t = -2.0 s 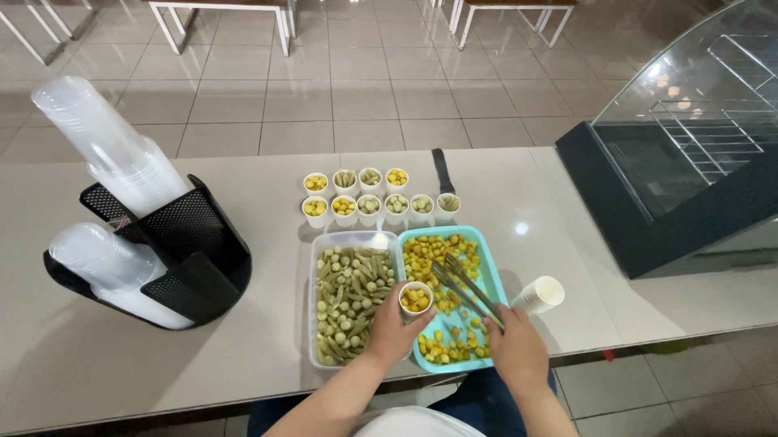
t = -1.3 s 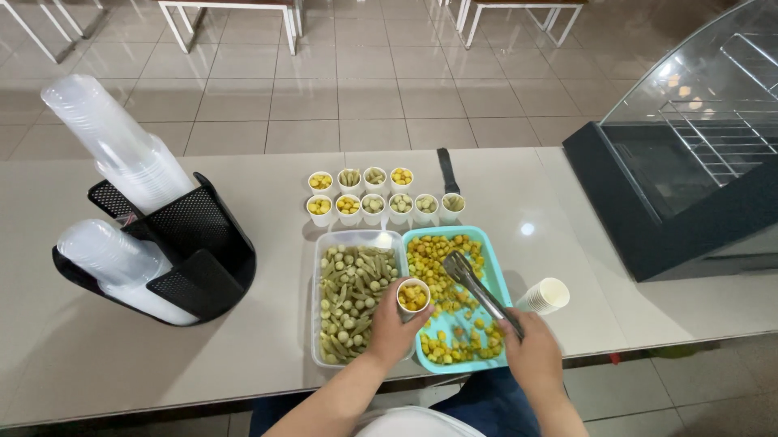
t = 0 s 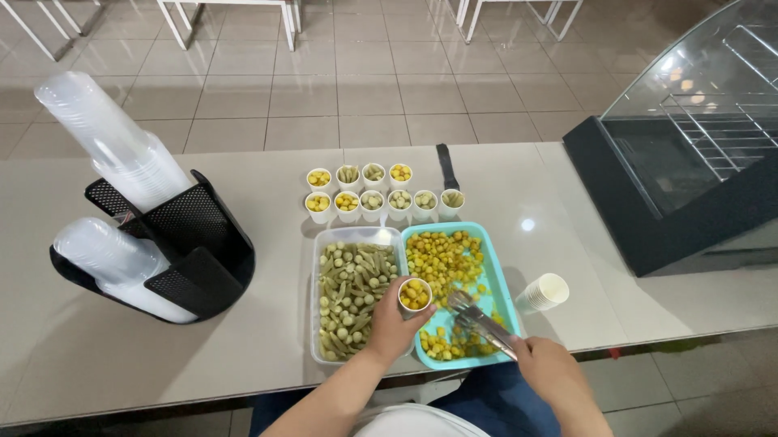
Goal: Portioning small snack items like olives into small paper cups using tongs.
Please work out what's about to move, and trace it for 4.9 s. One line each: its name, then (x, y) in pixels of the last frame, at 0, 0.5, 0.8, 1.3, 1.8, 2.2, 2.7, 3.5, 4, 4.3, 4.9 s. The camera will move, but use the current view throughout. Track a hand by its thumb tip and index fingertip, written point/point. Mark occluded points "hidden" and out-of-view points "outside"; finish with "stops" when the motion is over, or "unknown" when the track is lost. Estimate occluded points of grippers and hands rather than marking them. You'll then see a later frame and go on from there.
small white paper cup of yellow snacks: (415, 296) (414, 297) (414, 298) (414, 297) (414, 297) (414, 297) (425, 287) (423, 299) (421, 310) stops
metal serving tongs: (486, 325) (445, 298) (469, 297) (501, 289) (474, 298) (482, 296) (489, 302) (503, 295) (472, 305) (489, 309) (449, 283)
left hand: (435, 308)/(416, 280) (432, 308)/(413, 281) (434, 310)/(414, 283) (434, 310)/(416, 283) (433, 310)/(415, 282) (433, 309)/(415, 282) (444, 302)/(421, 272) (441, 313)/(424, 283) (441, 325)/(426, 297) stops
right hand: (519, 337)/(525, 355) (462, 319)/(459, 329) (489, 324)/(497, 315) (523, 318)/(531, 311) (492, 326)/(502, 313) (503, 321)/(510, 312) (522, 331)/(524, 316) (531, 321)/(532, 325) (498, 327)/(500, 334) (517, 325)/(522, 341) (461, 307)/(465, 309)

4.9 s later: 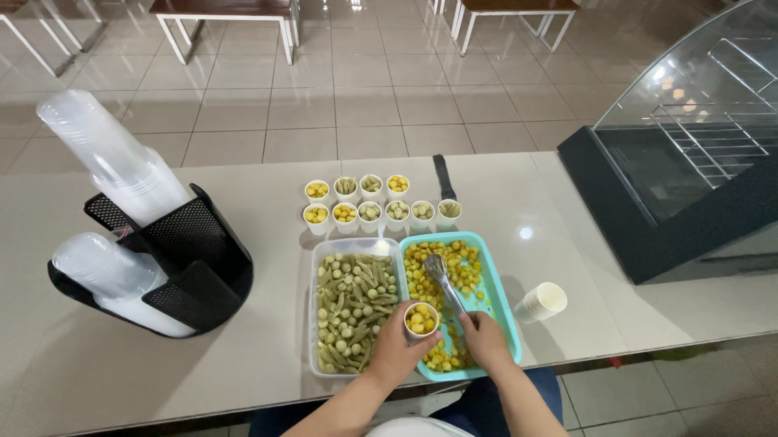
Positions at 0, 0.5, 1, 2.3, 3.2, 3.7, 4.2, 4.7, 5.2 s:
small white paper cup of yellow snacks: (421, 320) (420, 319) (419, 318) (421, 319) (419, 317) (419, 319) (429, 295) (433, 291) (435, 292)
metal serving tongs: (450, 291) (479, 301) (496, 298) (478, 299) (475, 304) (477, 304) (493, 312) (500, 310) (490, 313)
left hand: (441, 334)/(423, 305) (439, 334)/(422, 306) (439, 332)/(422, 304) (440, 334)/(423, 306) (439, 330)/(422, 302) (439, 333)/(423, 305) (450, 308)/(429, 278) (455, 304)/(436, 275) (457, 304)/(437, 274)
right hand: (462, 316)/(466, 318) (498, 329)/(510, 318) (520, 327)/(525, 333) (496, 329)/(505, 315) (494, 332)/(505, 318) (497, 331)/(505, 319) (525, 343)/(527, 328) (530, 342)/(531, 326) (519, 345)/(522, 329)

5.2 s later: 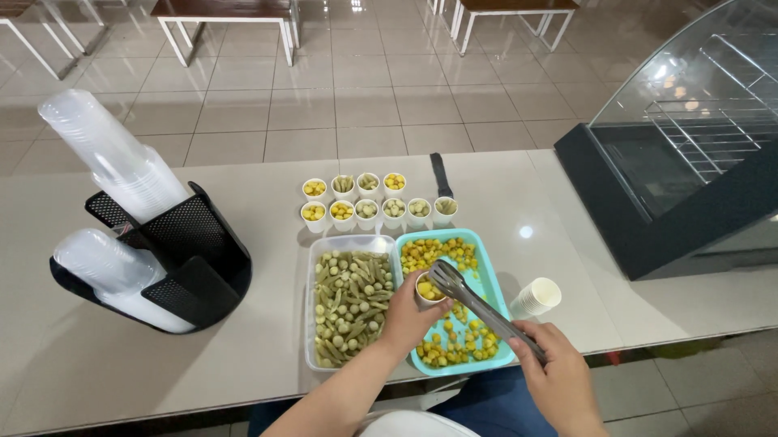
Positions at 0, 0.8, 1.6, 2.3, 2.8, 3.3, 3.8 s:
small white paper cup of yellow snacks: (429, 290) (427, 292) (427, 295) (411, 298) (401, 305) (405, 309) (408, 311)
metal serving tongs: (484, 310) (484, 310) (478, 314) (472, 287) (446, 310) (450, 316) (452, 319)
left hand: (452, 302)/(432, 272) (448, 305)/(428, 273) (449, 306)/(429, 274) (431, 311)/(412, 282) (421, 319)/(406, 291) (424, 324)/(410, 294) (427, 325)/(413, 295)
right hand: (512, 341)/(515, 326) (512, 342)/(516, 324) (507, 345)/(511, 328) (485, 325)/(499, 307) (447, 355)/(471, 332) (448, 361)/(472, 324) (440, 347)/(463, 309)

